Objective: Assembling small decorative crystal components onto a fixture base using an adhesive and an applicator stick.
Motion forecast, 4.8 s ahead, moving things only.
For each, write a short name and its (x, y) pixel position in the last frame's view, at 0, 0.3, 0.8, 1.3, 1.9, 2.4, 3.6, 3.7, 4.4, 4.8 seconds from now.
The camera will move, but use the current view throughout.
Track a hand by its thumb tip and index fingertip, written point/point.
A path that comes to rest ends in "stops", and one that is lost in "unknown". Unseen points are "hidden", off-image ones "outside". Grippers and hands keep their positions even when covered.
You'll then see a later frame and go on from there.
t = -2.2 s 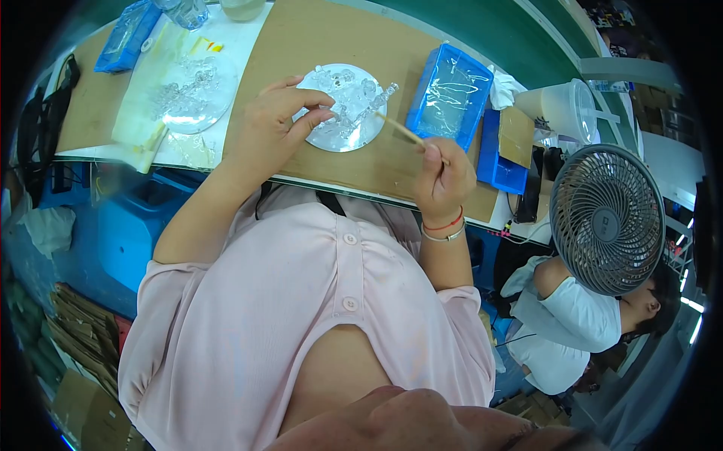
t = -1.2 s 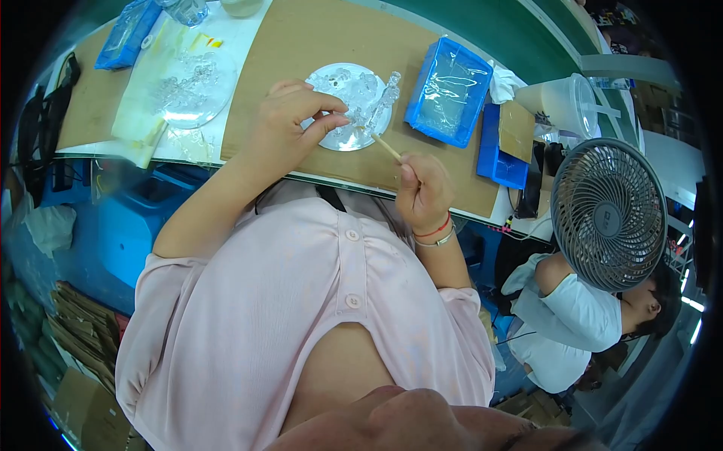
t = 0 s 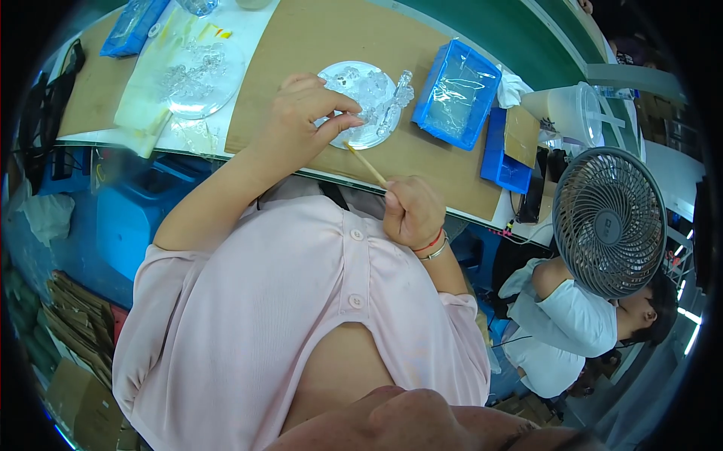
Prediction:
wooden applicator stick: (369, 167) (398, 163) (445, 156) (481, 199) (479, 187) (495, 199) (460, 133) (460, 132) (400, 155) (395, 145)
crystal ornament on round base: (359, 105) (357, 103) (388, 78) outside (537, 47) stops
crystal ornament on round base: (202, 79) (202, 79) (202, 79) (202, 79) (202, 82) (304, 96) (344, 111) stops
left hand: (354, 119)/(353, 110) (352, 118)/(351, 109) (368, 80)/(365, 69) outside (173, 89)/(173, 72) (307, 55)/(297, 40) (329, 82)/(325, 69) (334, 87)/(330, 68) (315, 90)/(318, 73) (319, 89)/(321, 75)
right hand: (387, 189)/(387, 185) (426, 181)/(425, 178) (464, 197)/(468, 190) (499, 249)/(502, 231) (502, 238)/(506, 220) (519, 254)/(522, 233) (480, 145)/(480, 145) (478, 147)/(478, 146) (419, 178)/(424, 174) (404, 155)/(411, 156)

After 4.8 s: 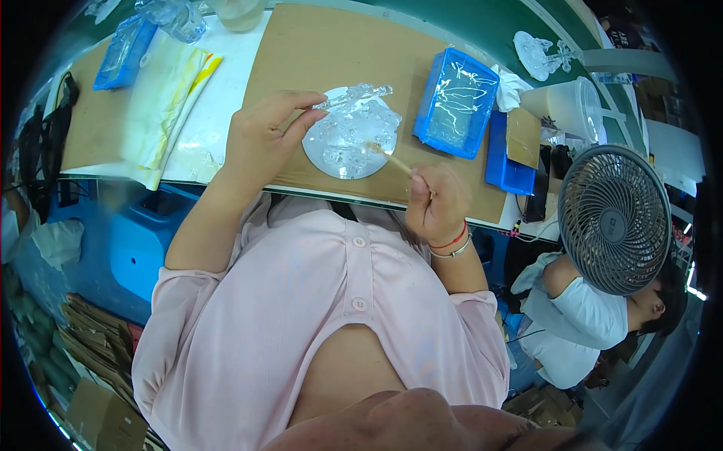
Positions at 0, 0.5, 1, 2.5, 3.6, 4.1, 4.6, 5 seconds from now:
wooden applicator stick: (398, 163) (371, 153) (345, 157) (390, 155) (408, 179) (438, 180) (498, 176) (469, 150)
left hand: (317, 113)/(318, 98) (323, 114)/(324, 99) (327, 115)/(333, 98) (317, 107)/(336, 94) (323, 99)/(328, 90) (324, 96)/(333, 66) outside outside
right hand: (407, 173)/(414, 174) (405, 166)/(407, 161) (354, 188)/(352, 189) (413, 172)/(414, 170) (440, 197)/(437, 188) (465, 206)/(465, 195) (528, 203)/(523, 189) (487, 158)/(483, 157)

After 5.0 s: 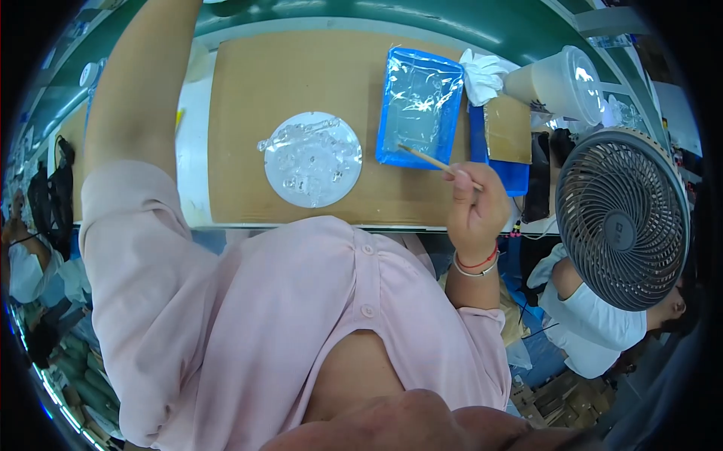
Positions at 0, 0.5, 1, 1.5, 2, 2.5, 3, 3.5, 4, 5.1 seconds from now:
wooden applicator stick: (435, 163) (438, 203) (350, 203) (388, 194) (372, 206) (384, 202) (390, 201) (396, 186) (386, 192) (371, 211)
crystal ornament on round base: (313, 159) (313, 159) (313, 161) (313, 161) (315, 158) (320, 162) (321, 170) (318, 176) (314, 173) (315, 164)
left hand: outside (252, 34)/(258, 19) (282, 146)/(281, 122) (277, 144)/(276, 128) (279, 147)/(275, 135) (278, 163)/(309, 98) (294, 206)/(302, 151) (308, 218)/(294, 167) (308, 212)/(288, 167) (320, 200)/(289, 154)
right hand: (456, 171)/(455, 168) (473, 219)/(466, 208) (371, 216)/(371, 213) (413, 198)/(412, 194) (403, 214)/(401, 210) (409, 214)/(408, 210) (413, 214)/(411, 208) (422, 198)/(420, 195) (413, 203)/(412, 203) (397, 226)/(396, 226)

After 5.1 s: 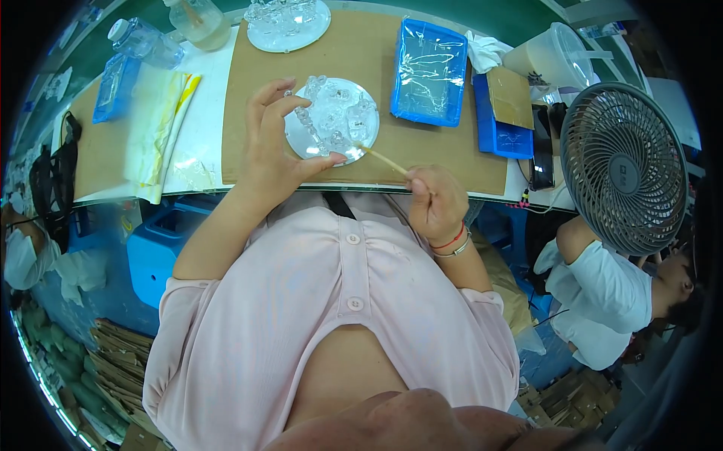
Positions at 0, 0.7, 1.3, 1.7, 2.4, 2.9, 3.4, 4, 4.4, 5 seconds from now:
wooden applicator stick: (387, 161) (393, 155) (463, 134) (448, 120) (400, 142) (378, 154) (396, 144) (382, 161) (392, 159) (379, 164)
left hand: (336, 154)/(311, 99) (306, 121)/(295, 75) (300, 126)/(293, 107) (316, 133)/(308, 119) (308, 133)/(300, 120) (319, 141)/(310, 126) (306, 121)/(314, 100) (308, 143)/(308, 133) unknown
right hand: (414, 175)/(413, 176) (417, 170)/(415, 171) (504, 155)/(495, 149) (473, 120)/(470, 119) (420, 143)/(421, 146) (403, 163)/(406, 165) (420, 152)/(419, 155) (409, 167)/(412, 168) (419, 163)/(418, 165) (400, 176)/(399, 174)

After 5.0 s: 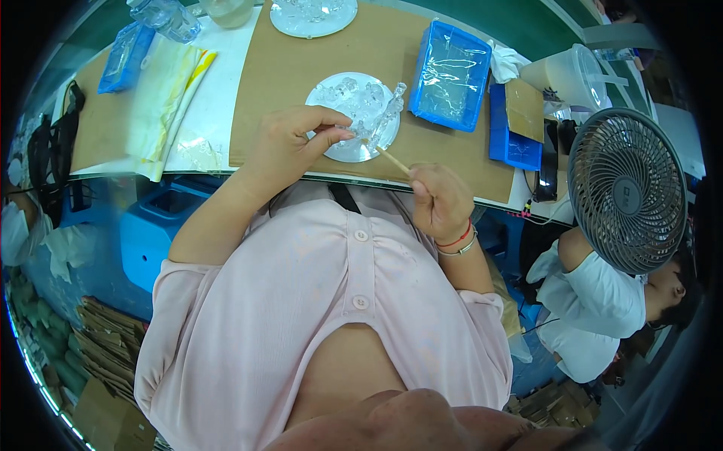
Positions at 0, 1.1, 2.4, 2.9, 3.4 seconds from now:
wooden applicator stick: (395, 161) (463, 121) (416, 134) (413, 137) (404, 158)
left hand: (344, 136)/(345, 125) (352, 122)/(351, 110) outside unknown
right hand: (415, 175)/(414, 173) (489, 130)/(485, 127) (433, 149)/(434, 148) (428, 157)/(428, 155) (423, 169)/(423, 170)

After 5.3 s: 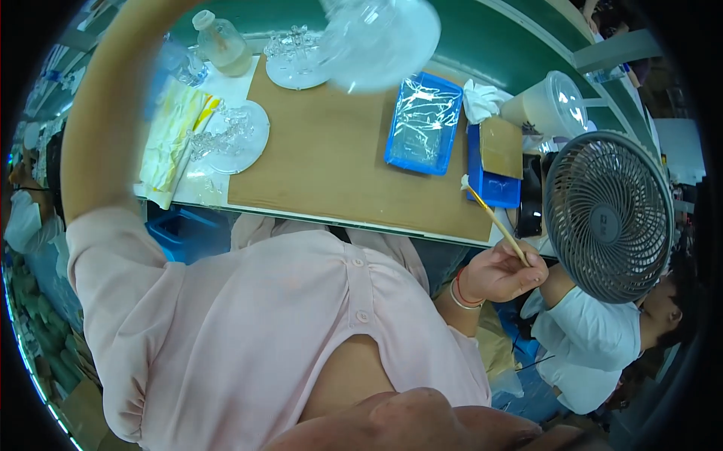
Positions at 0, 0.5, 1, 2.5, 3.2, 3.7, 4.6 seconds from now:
wooden applicator stick: (497, 222) (476, 219) (468, 221) (437, 156) (390, 195) (342, 173) (325, 173)
crystal ornament on round base: (378, 39) (366, 8) (441, 48) stops
crystal ornament on round base: (296, 61) (296, 61) (304, 58) (316, 153) (316, 153) (316, 156) (320, 158)
left hand: outside outside (292, 32)/(289, 28) (266, 98)/(285, 79) (284, 135)/(285, 107) (285, 140)/(283, 123) (291, 138)/(291, 125)
right hand: (536, 277)/(527, 256) (514, 271)/(511, 250) (509, 269)/(509, 246) (454, 156)/(453, 156) (422, 215)/(423, 201) (361, 183)/(360, 181) (353, 176)/(354, 173)

